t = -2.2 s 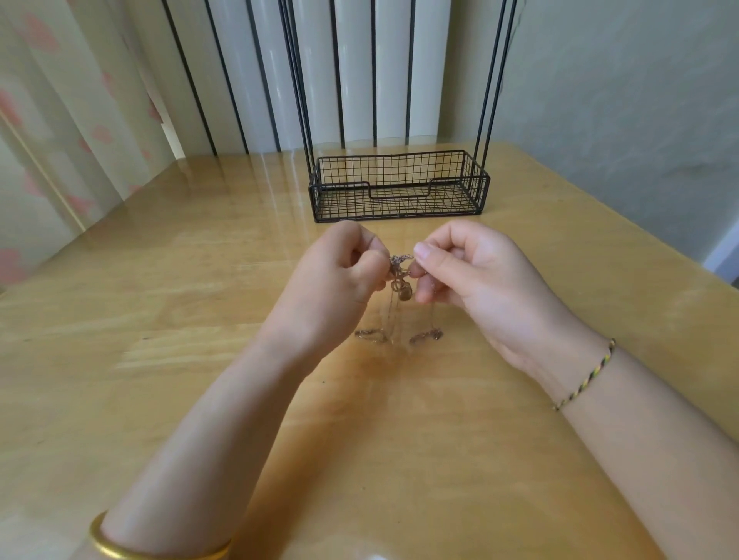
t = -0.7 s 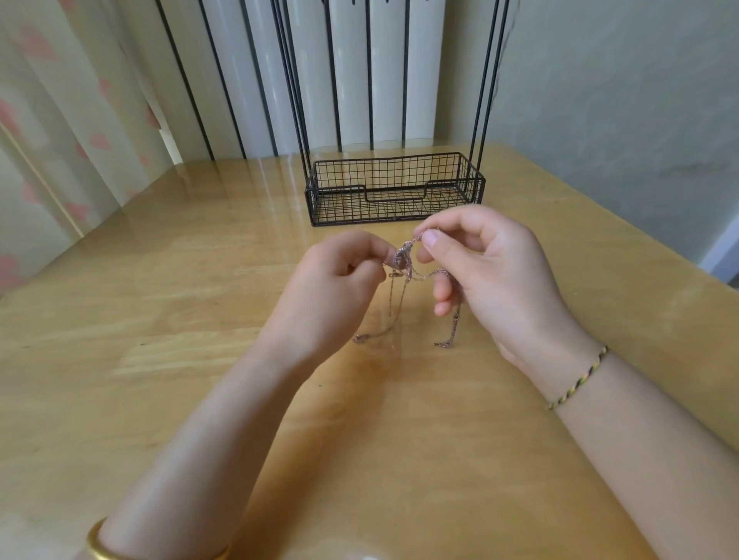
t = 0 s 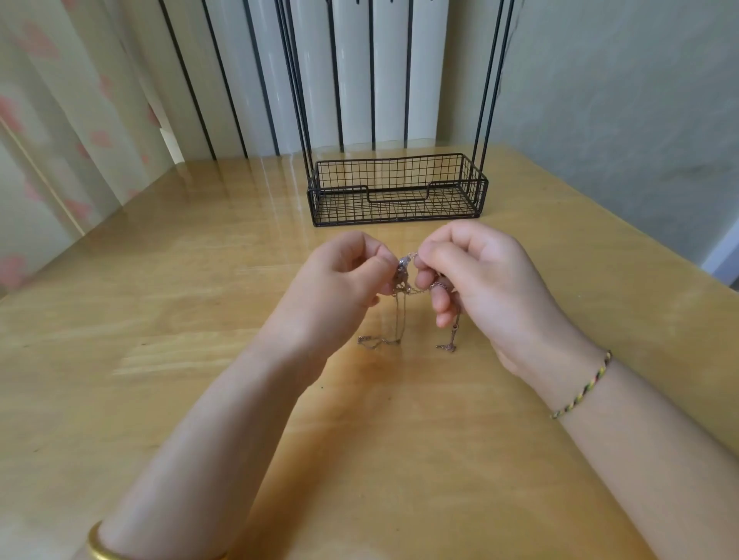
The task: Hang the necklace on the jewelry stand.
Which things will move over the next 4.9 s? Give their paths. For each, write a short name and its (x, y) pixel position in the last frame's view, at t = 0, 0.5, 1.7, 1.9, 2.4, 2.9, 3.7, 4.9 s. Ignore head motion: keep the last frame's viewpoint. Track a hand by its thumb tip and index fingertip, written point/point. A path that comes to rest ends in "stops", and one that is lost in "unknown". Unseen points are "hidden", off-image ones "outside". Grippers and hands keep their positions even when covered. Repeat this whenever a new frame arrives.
tangled chain necklaces with pendants: (402, 275) (399, 271) (417, 260) (417, 258) (411, 256) (418, 262) (410, 264) (419, 265)
left hand: (391, 255)/(398, 268) (384, 245)/(392, 259) (400, 245)/(415, 257) (402, 262)/(409, 266) (395, 253)/(401, 249) (409, 263)/(395, 245) (385, 236)/(386, 243) (376, 246)/(380, 255)
right hand: (419, 252)/(415, 265) (417, 251)/(410, 259) (422, 233)/(420, 240) (425, 233)/(422, 237) (423, 239)/(427, 247) (411, 244)/(416, 254) (418, 263)/(423, 262) (423, 245)/(424, 256)

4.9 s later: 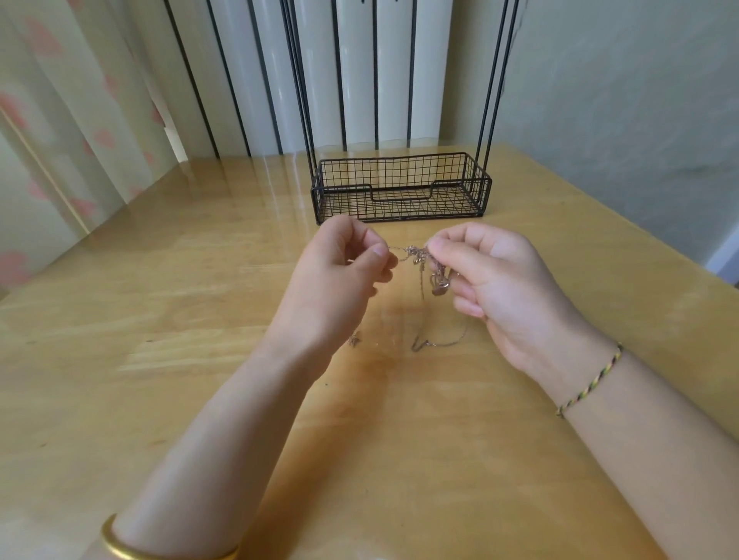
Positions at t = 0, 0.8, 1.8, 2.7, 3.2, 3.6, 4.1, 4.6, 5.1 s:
tangled chain necklaces with pendants: (423, 263) (422, 275) (414, 278) (413, 272) (408, 277) (419, 295) (403, 269) (401, 252) (393, 267)
left hand: (381, 245)/(384, 253) (410, 258)/(409, 250) (402, 255)/(406, 246) (401, 262)/(403, 256) (400, 277)/(413, 255) (432, 285)/(426, 278) (388, 244)/(392, 251) (372, 245)/(377, 243) (373, 235)/(373, 234)
right hand: (427, 244)/(428, 255) (421, 250)/(423, 258) (412, 255)/(419, 262) (428, 264)/(431, 269) (426, 258)/(430, 263) (420, 253)/(426, 261) (418, 257)/(424, 264) (435, 238)/(444, 244) (445, 246)/(457, 230)

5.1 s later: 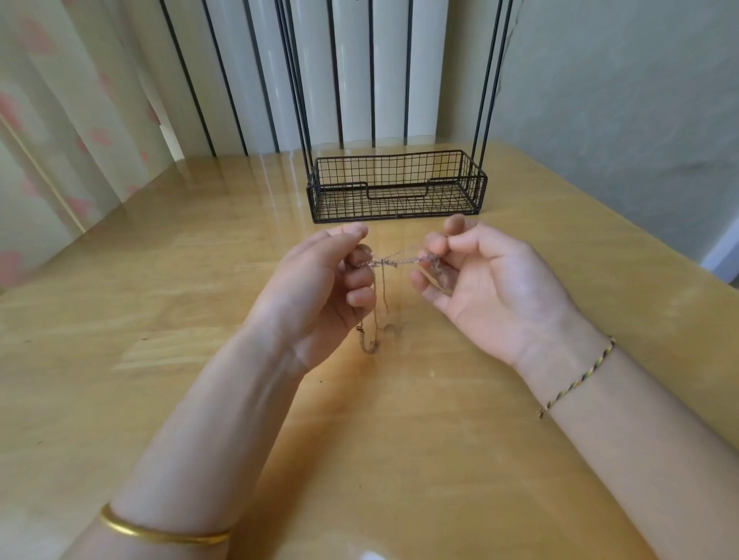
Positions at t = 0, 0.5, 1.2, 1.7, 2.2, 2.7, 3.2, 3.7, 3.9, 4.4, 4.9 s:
tangled chain necklaces with pendants: (387, 264) (404, 289) (409, 299) (413, 296) (418, 325) (432, 330) (376, 246) (351, 235) (342, 230) (319, 234) (298, 233)
left hand: (367, 232)/(367, 231) (360, 272)/(375, 256) (341, 233)/(344, 218) (297, 252)/(285, 179) (295, 271)/(294, 238) (422, 324)/(427, 311) (342, 234)/(343, 234) (325, 212)/(325, 209) (321, 208)/(321, 208) (279, 210)/(282, 206) (267, 210)/(267, 205)
right hand: (439, 243)/(450, 227) (455, 226)/(442, 246) (464, 246)/(459, 196) (490, 258)/(477, 176) (476, 263)/(457, 169) (454, 258)/(429, 169) (454, 257)/(460, 159) (421, 254)/(439, 189) (434, 255)/(443, 170) (451, 215)/(429, 221) (416, 291)/(408, 321)

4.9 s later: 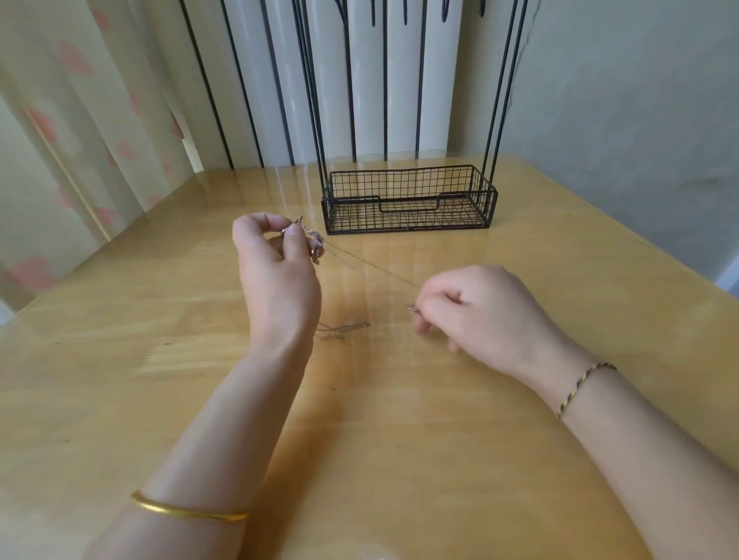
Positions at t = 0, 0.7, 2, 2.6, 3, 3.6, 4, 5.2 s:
tangled chain necklaces with pendants: (315, 246) (374, 254) (406, 250) (396, 267) (410, 270) (409, 270) (410, 265) (417, 277)
left hand: (286, 223)/(286, 219) (338, 228)/(340, 225) (371, 244)/(369, 247) (372, 233)/(375, 232) (393, 239)/(396, 245) (374, 238)/(376, 242) (385, 242)/(385, 233) (410, 276)/(418, 273)
right hand: (428, 303)/(419, 332) (387, 340)/(400, 252) (457, 225)/(449, 237) (429, 295)/(431, 304) (420, 283)/(397, 270) (414, 285)/(400, 276) (409, 271)/(404, 269) (422, 248)/(408, 289)

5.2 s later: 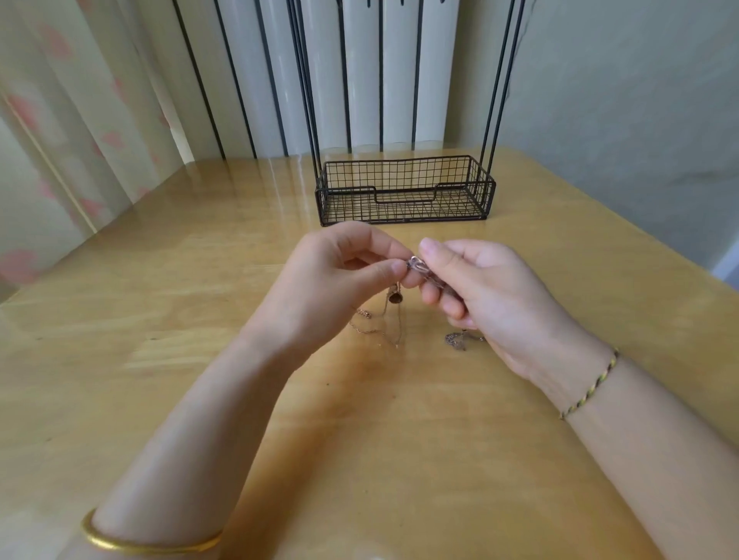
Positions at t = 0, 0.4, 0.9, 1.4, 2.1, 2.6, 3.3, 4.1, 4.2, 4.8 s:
tangled chain necklaces with pendants: (413, 268) (406, 265) (405, 260) (409, 259) (405, 255) (403, 256) (403, 260) (405, 256) (402, 256) (398, 260)
left hand: (406, 267)/(414, 264) (400, 256)/(410, 252) (402, 263)/(409, 233) (401, 257)/(407, 245) (396, 250)/(410, 237) (395, 246)/(403, 227) (403, 247)/(402, 229) (393, 248)/(409, 237) (390, 246)/(406, 238) (384, 244)/(409, 240)
right hand: (418, 238)/(404, 281) (409, 262)/(406, 264) (408, 257)/(410, 251) (432, 252)/(429, 244) (423, 249)/(426, 240) (413, 272)/(419, 243) (407, 250)/(419, 228) (409, 271)/(425, 252) (410, 267)/(428, 251) (419, 245)/(420, 245)

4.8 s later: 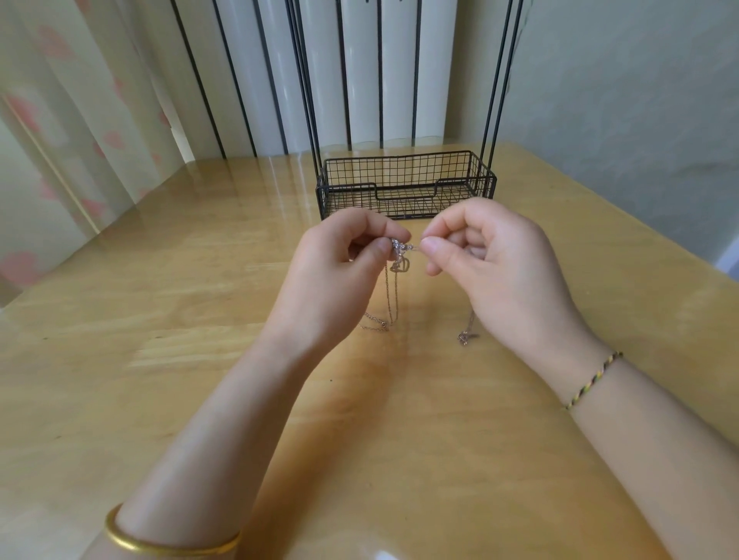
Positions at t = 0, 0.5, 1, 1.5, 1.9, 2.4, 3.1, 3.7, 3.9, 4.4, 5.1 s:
tangled chain necklaces with pendants: (400, 256) (397, 253) (402, 258) (392, 257) (395, 257) (393, 274) (390, 274) (399, 276) (392, 285) (359, 280) (377, 275)
left hand: (385, 241)/(410, 237) (379, 236)/(400, 237) (380, 240)/(408, 244) (383, 250)/(393, 250) (383, 248)/(389, 251) (387, 254)/(393, 266) (395, 258)/(395, 264) (394, 262)/(398, 274) (388, 257)/(391, 262) (350, 246)/(354, 241) (371, 255)/(383, 236)
right hand: (420, 241)/(421, 241) (409, 271)/(409, 254) (425, 236)/(416, 243) (450, 221)/(438, 222) (465, 219)/(455, 211) (388, 269)/(399, 265) (387, 266)/(390, 269) (416, 256)/(421, 262) (411, 264)/(423, 267) (472, 214)/(460, 229) (464, 253)/(456, 258)

